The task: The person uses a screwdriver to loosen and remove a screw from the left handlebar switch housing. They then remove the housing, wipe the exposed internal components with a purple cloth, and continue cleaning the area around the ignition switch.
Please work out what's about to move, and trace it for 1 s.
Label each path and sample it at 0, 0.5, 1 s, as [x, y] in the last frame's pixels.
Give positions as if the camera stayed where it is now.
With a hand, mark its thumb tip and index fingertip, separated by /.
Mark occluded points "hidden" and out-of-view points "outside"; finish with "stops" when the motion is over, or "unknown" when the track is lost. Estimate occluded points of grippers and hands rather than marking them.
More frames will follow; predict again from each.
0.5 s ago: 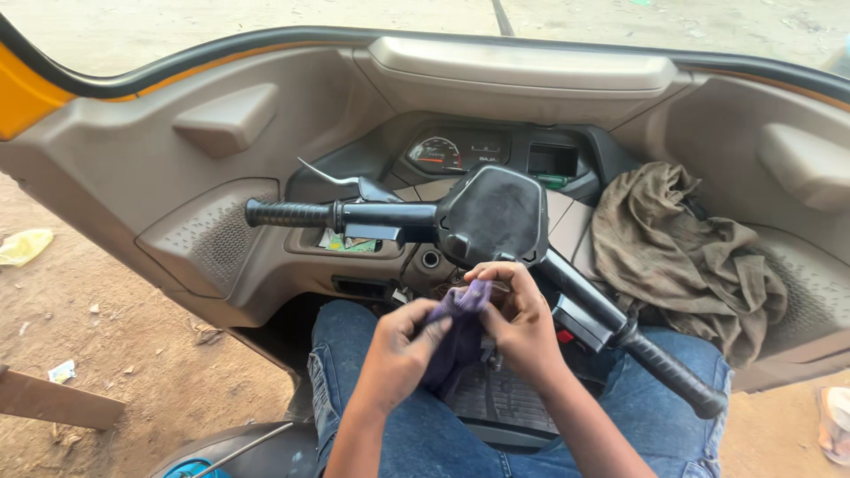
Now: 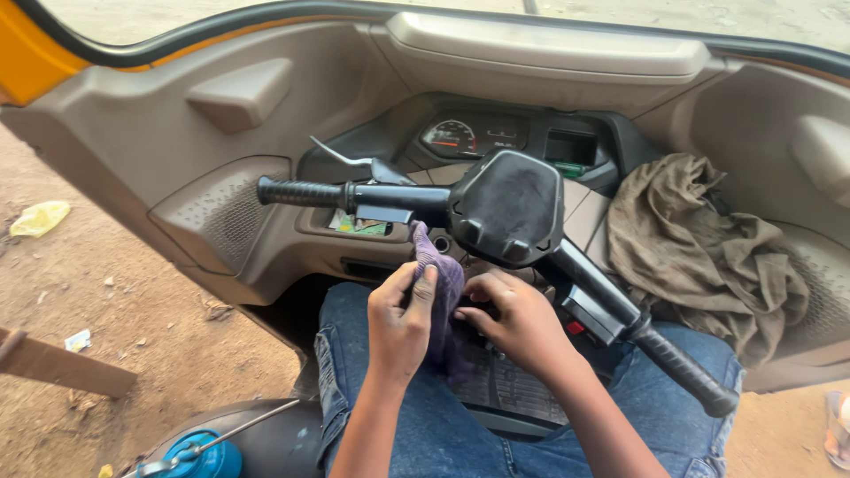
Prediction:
purple cloth: [440, 292] [527, 292] [518, 287]
left hand: [434, 271]/[445, 275] [518, 336]/[523, 326] [498, 296]/[501, 290]
right hand: [462, 315]/[468, 294] [474, 292]/[471, 271] [480, 329]/[483, 319]

